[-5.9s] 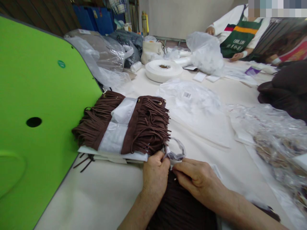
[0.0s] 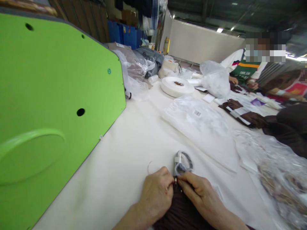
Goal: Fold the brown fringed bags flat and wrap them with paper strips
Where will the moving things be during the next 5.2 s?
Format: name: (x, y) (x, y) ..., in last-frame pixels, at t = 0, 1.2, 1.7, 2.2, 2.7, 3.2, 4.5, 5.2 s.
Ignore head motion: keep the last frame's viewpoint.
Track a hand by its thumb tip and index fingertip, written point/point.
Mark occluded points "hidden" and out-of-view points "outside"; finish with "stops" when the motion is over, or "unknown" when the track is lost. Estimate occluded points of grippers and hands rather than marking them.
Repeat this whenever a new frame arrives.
brown fringed bag with coiled strap: (192, 217) (196, 219) (211, 219) (224, 220) (208, 213) (207, 213) (189, 223) (186, 223)
left hand: (168, 184)/(175, 189) (175, 168)/(174, 179) unknown

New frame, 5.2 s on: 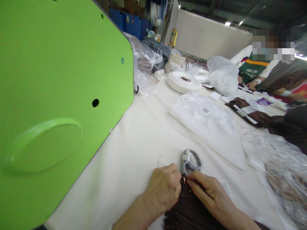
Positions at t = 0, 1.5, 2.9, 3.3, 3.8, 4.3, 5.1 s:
brown fringed bag with coiled strap: (199, 216) (197, 211) (203, 211) (201, 212) (199, 213) (203, 215) (209, 212)
left hand: (178, 180)/(178, 185) (175, 169)/(180, 172) (177, 180)/(180, 182) (178, 180)/(181, 181) (175, 179)/(178, 180) (173, 178)/(177, 180) (172, 178)/(176, 180)
right hand: (188, 181)/(187, 188) (189, 181)/(186, 187) (183, 178)/(188, 187) (184, 180)/(187, 186) (190, 176)/(185, 176) (186, 179)/(178, 182) (187, 178)/(185, 184)

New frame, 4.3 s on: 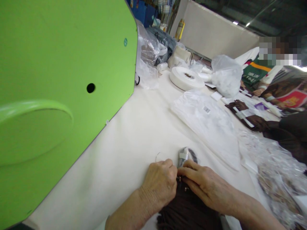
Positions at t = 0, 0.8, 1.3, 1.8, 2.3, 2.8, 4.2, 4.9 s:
brown fringed bag with coiled strap: (197, 212) (203, 211) (196, 208) (193, 208) (196, 208) (195, 207) (193, 209) (193, 209)
hang tag with string: hidden hidden hidden hidden hidden hidden (193, 174) (194, 205)
left hand: (170, 175)/(174, 177) (169, 175)/(173, 177) (158, 160)/(162, 165) (169, 165)/(173, 148) (181, 172)/(179, 162) (176, 169)/(178, 162) (186, 175)/(179, 172) (186, 210)/(181, 196)
right hand: (184, 178)/(176, 180) (185, 176)/(182, 182) (185, 176)/(180, 180) (178, 169)/(180, 177) (179, 164)/(175, 165) (178, 163)/(176, 166) (200, 181)/(192, 172) (191, 203)/(188, 199)

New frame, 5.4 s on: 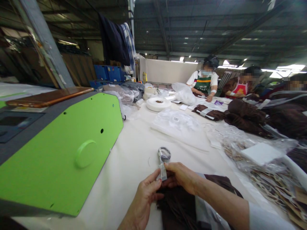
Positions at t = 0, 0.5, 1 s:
hang tag with string: (163, 171) (158, 172) (142, 176)
left hand: (161, 178)/(161, 168) (155, 167)/(160, 165) (142, 173)/(142, 172)
right hand: (162, 168)/(161, 173) (162, 184)/(154, 175) (172, 168)/(169, 171)

